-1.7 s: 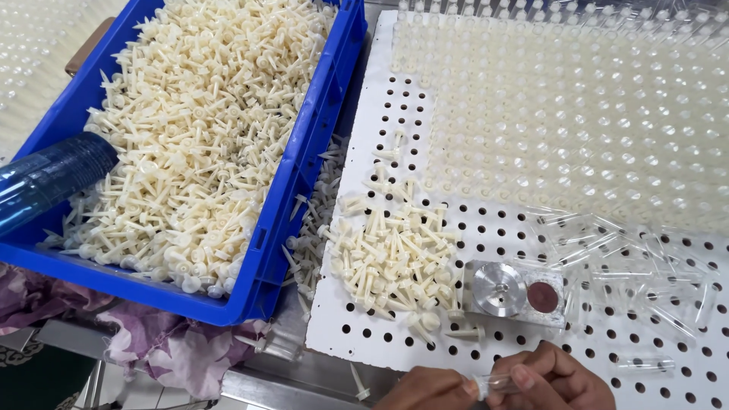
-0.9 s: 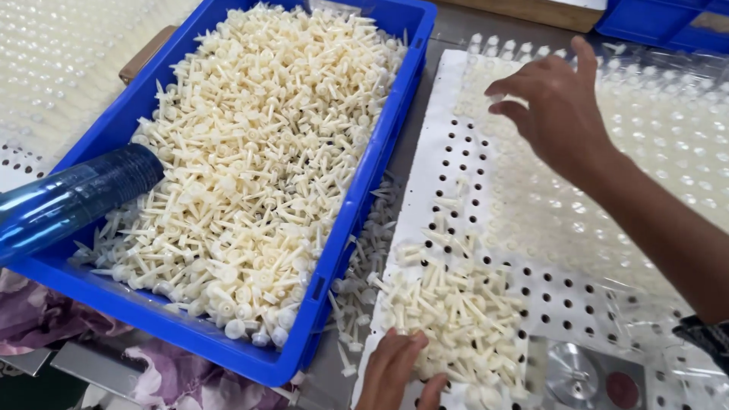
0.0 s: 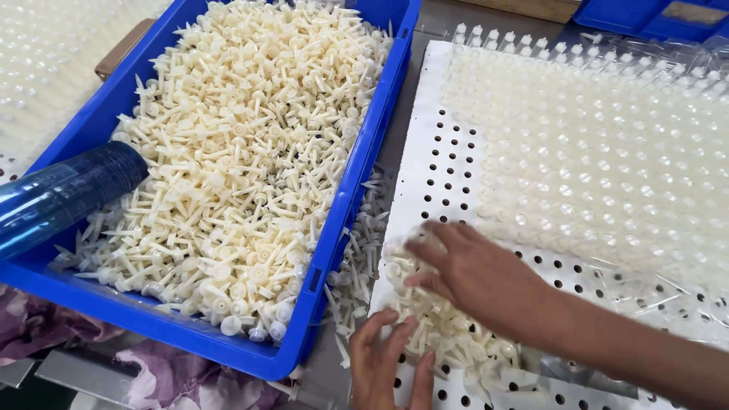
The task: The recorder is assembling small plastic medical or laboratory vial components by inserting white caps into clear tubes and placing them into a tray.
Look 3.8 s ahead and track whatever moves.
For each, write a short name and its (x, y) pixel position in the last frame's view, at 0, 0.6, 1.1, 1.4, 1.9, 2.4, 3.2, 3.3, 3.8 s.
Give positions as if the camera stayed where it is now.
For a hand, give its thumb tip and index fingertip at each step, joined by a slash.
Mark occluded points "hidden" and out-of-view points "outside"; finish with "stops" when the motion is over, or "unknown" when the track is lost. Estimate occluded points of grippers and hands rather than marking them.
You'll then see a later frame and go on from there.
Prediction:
clear plastic tube: outside outside outside outside (659, 386) (629, 372) outside outside outside
left hand: (426, 358)/(408, 323) (382, 349)/(391, 302) (436, 391)/(441, 373) outside/(485, 396) outside/(478, 405) outside/(484, 408) outside outside outside/(554, 405)
right hand: (411, 284)/(408, 241) (590, 259)/(577, 238) (644, 320)/(661, 307) outside (666, 405)/(656, 369) (646, 397)/(646, 364) outside outside/(583, 409) outside

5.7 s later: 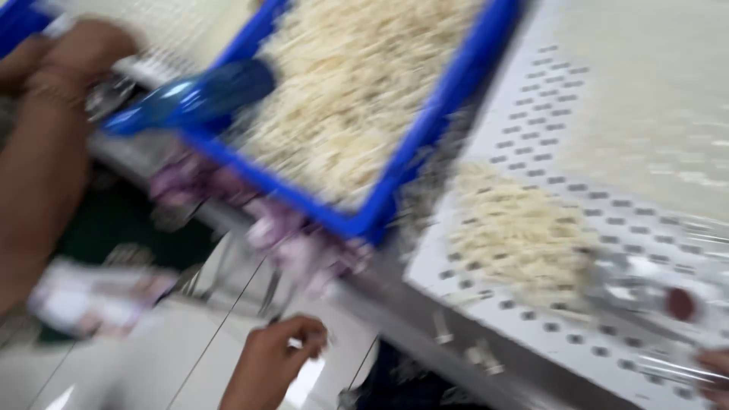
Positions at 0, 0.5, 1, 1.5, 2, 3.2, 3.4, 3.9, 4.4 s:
clear plastic tube: hidden hidden outside (671, 297) (680, 308) (661, 365) (620, 370) (571, 348) (614, 280)
white stemmed cap: hidden hidden hidden (484, 313) (507, 326) (495, 329) (504, 337) (533, 341) (564, 281)
left hand: (327, 345)/(332, 337) (325, 337)/(322, 331) (432, 330)/(438, 304) (480, 321)/(480, 305) (502, 325)/(504, 312) (485, 327)/(494, 320) (490, 327)/(500, 322) (519, 335)/(523, 328) (497, 303)/(481, 272)

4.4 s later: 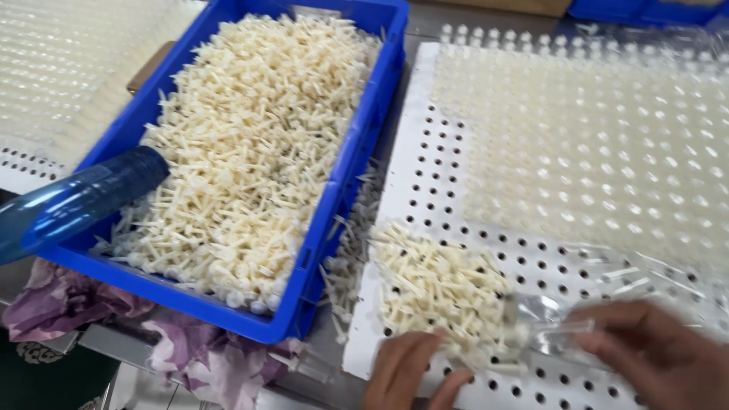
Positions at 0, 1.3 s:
left hand: (463, 371)/(444, 341) (400, 347)/(396, 330)
right hand: (580, 332)/(581, 322) (614, 272)/(613, 257)

